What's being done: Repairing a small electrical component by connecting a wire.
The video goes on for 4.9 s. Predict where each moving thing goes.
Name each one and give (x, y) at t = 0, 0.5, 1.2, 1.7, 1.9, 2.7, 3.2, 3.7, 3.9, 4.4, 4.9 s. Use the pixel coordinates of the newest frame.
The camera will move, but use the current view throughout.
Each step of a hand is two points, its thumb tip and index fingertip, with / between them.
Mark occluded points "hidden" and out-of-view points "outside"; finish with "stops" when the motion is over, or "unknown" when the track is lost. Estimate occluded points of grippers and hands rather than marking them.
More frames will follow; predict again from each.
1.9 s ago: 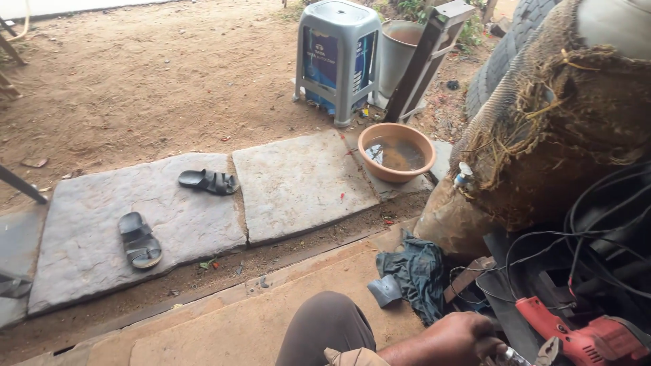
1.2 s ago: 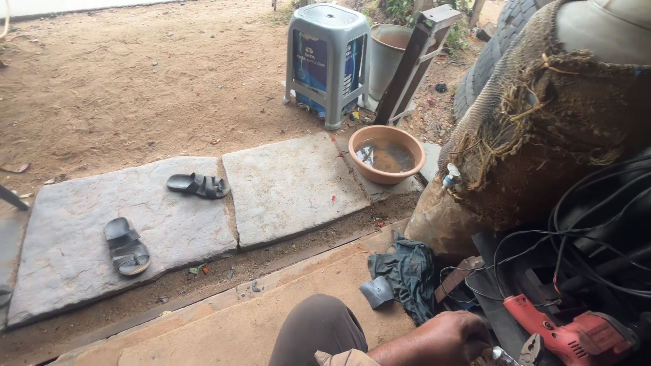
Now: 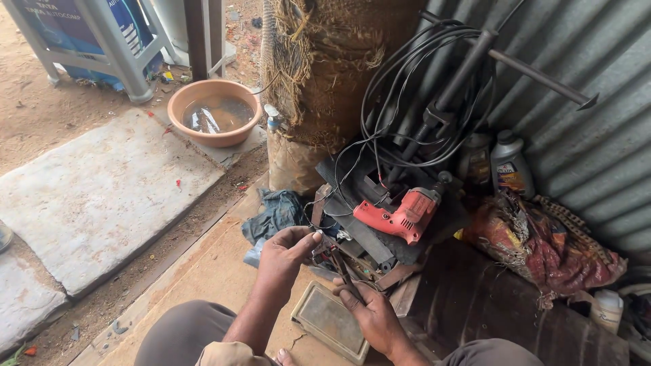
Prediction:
metal pliers: (344, 274) (342, 273) (346, 274) (329, 278) (329, 277) (344, 275) (350, 272) (387, 261) (379, 258) (384, 263) (382, 282)
small hinged plastic parts box: (330, 321) (330, 321) (330, 321) (330, 321) (330, 321) (330, 321) (330, 321) (330, 321) (330, 321) (346, 322) (345, 305)
left hand: (316, 235)/(317, 234) (315, 235)/(317, 235) (315, 235)/(315, 236) (314, 232)/(315, 234) (315, 233)/(315, 234) (314, 233)/(314, 233) (319, 235)/(319, 235) (323, 321)/(317, 314) (326, 354)/(320, 348) (326, 320)/(324, 309) (317, 276)/(310, 272)
right hand: (342, 293)/(336, 288) (337, 289)/(340, 296) (340, 286)/(342, 292) (332, 295)/(319, 298) (330, 296)/(328, 312) (337, 286)/(338, 291) (345, 284)/(345, 288) (383, 271)/(381, 286) (378, 269)/(376, 285) (381, 274)/(381, 284) (382, 294)/(391, 304)

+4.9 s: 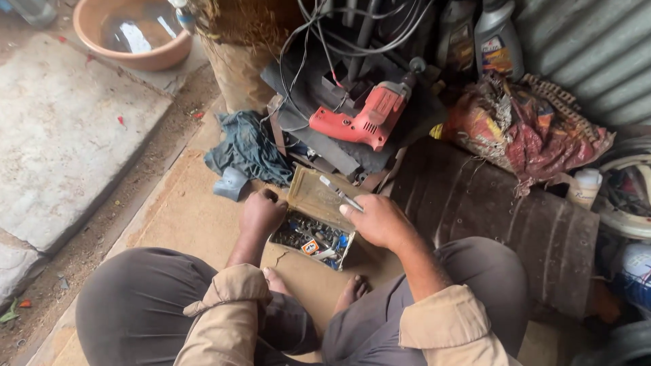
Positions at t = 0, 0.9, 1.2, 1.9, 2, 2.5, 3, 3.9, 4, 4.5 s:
white plastic strip: (324, 254) (324, 254) (324, 254) (324, 254) (324, 254) hidden hidden (301, 197) (301, 201) (317, 212)
orange and white matchbox: (310, 247) (310, 247) (310, 247) (311, 229) (312, 227) (312, 217) (312, 227) stops
left hand: (281, 202)/(275, 198) (298, 200)/(283, 192) (297, 210)/(289, 205) (310, 243)/(310, 241) (314, 243)/(311, 242) (314, 230)/(303, 230) (322, 249)/(315, 246) (293, 198)/(293, 196) (294, 203)/(296, 202) (300, 243)/(290, 236)

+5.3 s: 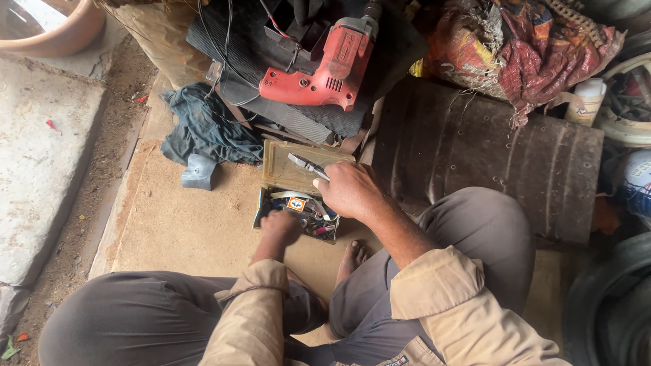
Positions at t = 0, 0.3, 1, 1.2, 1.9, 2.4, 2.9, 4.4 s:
left hand: (297, 221)/(298, 222) (274, 194)/(271, 192) (273, 182)/(270, 181) (283, 207)/(283, 209) (298, 220)/(299, 220) (306, 224)/(307, 224) (302, 223)/(297, 222) (302, 203)/(295, 204)
right hand: (316, 182)/(332, 184) (316, 184)/(332, 185) (316, 182)/(333, 186) (316, 181)/(332, 185) (317, 181)/(333, 185) (316, 182)/(332, 185) (317, 184)/(333, 186) (326, 170)/(327, 161)

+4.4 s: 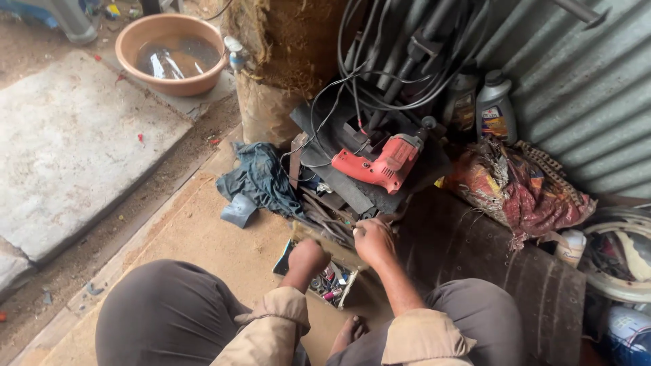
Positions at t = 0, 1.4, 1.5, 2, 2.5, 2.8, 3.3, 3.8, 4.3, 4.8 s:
left hand: (323, 253)/(315, 253) (323, 232)/(328, 235) (325, 234)/(329, 237) (326, 237)/(329, 242) (326, 238)/(328, 243) (324, 238)/(327, 243) (336, 238)/(337, 242) (327, 236)/(329, 239) (335, 241)/(337, 233) (335, 243)/(333, 232)
right hand: (355, 231)/(357, 225) (335, 244)/(337, 234) (335, 244)/(338, 233) (337, 245)/(340, 234) (339, 247)/(343, 233) (339, 247)/(340, 233) (341, 249)/(340, 234) (369, 215)/(362, 207) (366, 229)/(364, 218) (355, 243)/(350, 231)

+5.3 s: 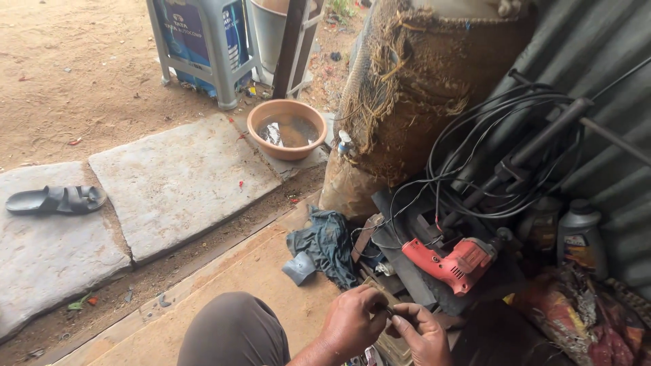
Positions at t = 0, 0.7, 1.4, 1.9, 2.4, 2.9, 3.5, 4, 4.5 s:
small bent metal fitting: (389, 312) (354, 309) (395, 258) (391, 266) (387, 273) (384, 279) (389, 277) (388, 279) (390, 284)
left hand: (386, 316)/(383, 308) (352, 320)/(350, 315) (392, 267)/(382, 255) unknown
right hand: (397, 319)/(395, 310) (365, 307)/(359, 299) (407, 266)/(397, 251) (392, 310)/(391, 303) (393, 313)/(389, 307) (394, 286)/(391, 278) (400, 284)/(393, 274) (400, 287)/(392, 281) (402, 295)/(394, 284)

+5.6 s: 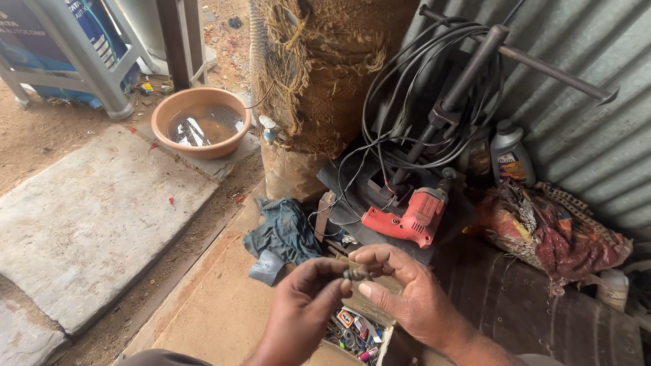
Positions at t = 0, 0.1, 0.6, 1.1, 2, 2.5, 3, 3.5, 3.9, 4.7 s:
small bent metal fitting: (354, 273) (349, 271) (345, 268) (350, 276) (357, 285) (358, 286) (359, 286) (358, 279) (366, 275) (335, 250)
left hand: (347, 285)/(347, 273) (340, 279)/(343, 269) (336, 272)/(344, 265) (338, 279)/(353, 278) (345, 288)/(359, 289) (347, 288)/(362, 289) (347, 289)/(365, 294) (343, 284)/(357, 284) (352, 285)/(361, 284) (321, 254)/(329, 247)
right hand: (365, 291)/(358, 265) (364, 292)/(359, 265) (373, 279)/(366, 270) (369, 285)/(362, 260) (373, 284)/(364, 253) (369, 290)/(366, 281) (378, 291)/(364, 281) (370, 285)/(365, 277) (372, 279)/(368, 271) (354, 310)/(353, 309)

